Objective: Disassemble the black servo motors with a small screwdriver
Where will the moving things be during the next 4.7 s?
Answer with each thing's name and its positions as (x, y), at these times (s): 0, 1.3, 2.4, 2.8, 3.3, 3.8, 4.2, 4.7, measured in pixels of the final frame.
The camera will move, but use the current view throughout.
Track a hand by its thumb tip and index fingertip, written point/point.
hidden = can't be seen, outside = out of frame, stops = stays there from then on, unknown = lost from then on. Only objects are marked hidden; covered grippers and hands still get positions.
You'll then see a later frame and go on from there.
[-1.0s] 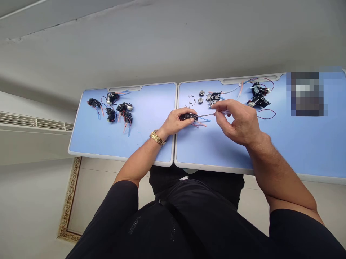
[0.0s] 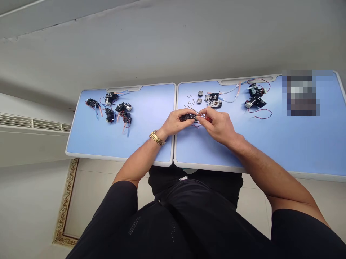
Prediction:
small red-handled screwdriver: (202, 114) (198, 114) (201, 111) (197, 106) (204, 109) (211, 103) (210, 106) (201, 117)
left hand: (193, 121)/(197, 117) (193, 123)/(198, 118) (189, 122)/(192, 119) (189, 124)/(193, 121) (193, 122)/(193, 115) (192, 123)/(194, 111) (192, 120)/(193, 110) (194, 125)/(196, 116)
right hand: (198, 118)/(199, 119) (196, 119)/(199, 123) (199, 114)/(199, 115) (197, 106)/(197, 106) (201, 113)/(202, 117) (211, 109)/(209, 105) (210, 111)/(206, 108) (197, 121)/(196, 118)

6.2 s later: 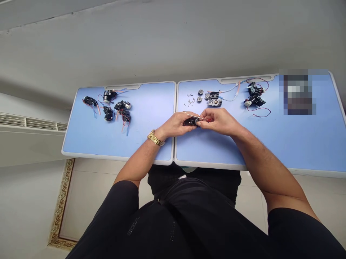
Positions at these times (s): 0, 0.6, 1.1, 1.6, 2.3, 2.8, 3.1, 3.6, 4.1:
small red-handled screwdriver: (201, 119) (197, 122) (197, 123) (197, 124) (196, 124) (196, 123) (195, 122) (195, 121) (205, 114)
left hand: (196, 128)/(202, 122) (192, 125)/(201, 122) (191, 125)/(199, 122) (191, 125)/(199, 122) (192, 126)/(198, 118) (191, 125)/(197, 119) (191, 124)/(198, 119) (191, 123)/(198, 118) (190, 113)/(196, 113)
right hand: (197, 124)/(201, 124) (198, 127)/(198, 123) (198, 127)/(197, 123) (198, 126)/(197, 122) (198, 125)/(198, 122) (197, 125)/(196, 121) (197, 125)/(196, 120) (197, 125)/(195, 120) (202, 115)/(200, 116)

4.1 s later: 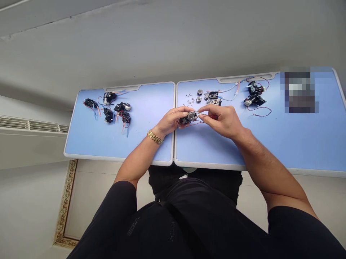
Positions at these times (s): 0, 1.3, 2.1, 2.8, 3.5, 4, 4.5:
black servo motor with wires: (187, 118) (189, 116) (188, 126) stops
small red-handled screwdriver: (204, 114) (207, 113) (201, 128) (201, 127) (205, 122) (217, 109) (201, 108)
small round metal gear: (191, 115) (193, 114) hidden hidden (199, 125) (213, 110) (202, 105)
left hand: (189, 114)/(195, 113) (196, 124)/(196, 115) (197, 135)/(198, 129) (195, 135)/(200, 127) (193, 129)/(197, 126) (194, 133)/(198, 126) (195, 134)/(198, 127)
right hand: (201, 116)/(199, 117) (199, 116)/(205, 122) (199, 130)/(195, 128) (200, 132)/(200, 127) (201, 128)/(201, 123) (214, 114)/(215, 110) (202, 109)/(202, 103)

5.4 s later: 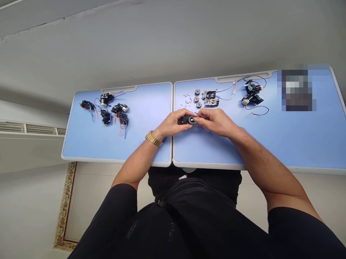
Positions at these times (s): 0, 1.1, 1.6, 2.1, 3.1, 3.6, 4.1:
small red-handled screwdriver: (198, 115) (208, 111) (206, 114) (209, 114) (209, 113) (211, 111) (208, 113)

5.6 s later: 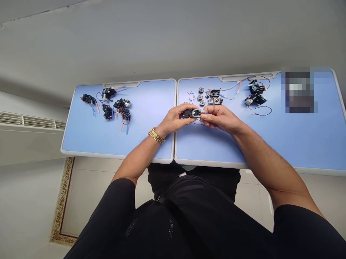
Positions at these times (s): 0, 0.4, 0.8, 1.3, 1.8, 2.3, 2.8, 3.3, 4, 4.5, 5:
small red-handled screwdriver: (214, 110) (214, 110) (215, 110) (213, 110) (215, 110) (221, 110) (209, 113) (213, 111) (210, 118) (210, 120) (213, 111)
right hand: (200, 117)/(205, 121) (200, 117)/(206, 122) (199, 116)/(205, 122) (199, 117)/(205, 122) (202, 111)/(200, 107) (209, 108)/(208, 112) (195, 118)/(205, 123) (197, 121)/(207, 126) (198, 118)/(196, 117) (198, 122)/(202, 124) (198, 120)/(204, 120)

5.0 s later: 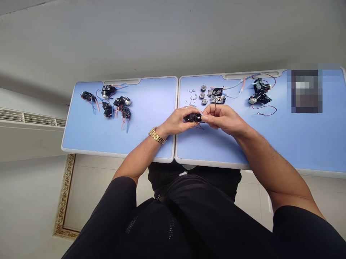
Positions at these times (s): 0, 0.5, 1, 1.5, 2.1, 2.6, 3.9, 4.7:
black servo motor with wires: (193, 117) (192, 113) (192, 115) (192, 113) (191, 113) (191, 113) (191, 111) (190, 106)
small red-handled screwdriver: (216, 111) (217, 110) (215, 111) (218, 110) (219, 109) (219, 109) (224, 107) (214, 104)
left hand: (199, 125)/(202, 118) (198, 121)/(200, 111) (199, 122)/(202, 113) (200, 123)/(201, 113) (200, 122)/(200, 112) (200, 121)/(200, 112) (198, 120)/(199, 108) (197, 116)/(198, 94)
right hand: (200, 120)/(205, 120) (202, 116)/(206, 119) (200, 119)/(209, 123) (201, 118)/(206, 123) (201, 117)/(206, 122) (201, 116)/(205, 121) (213, 109)/(209, 112) (215, 107)/(207, 106)

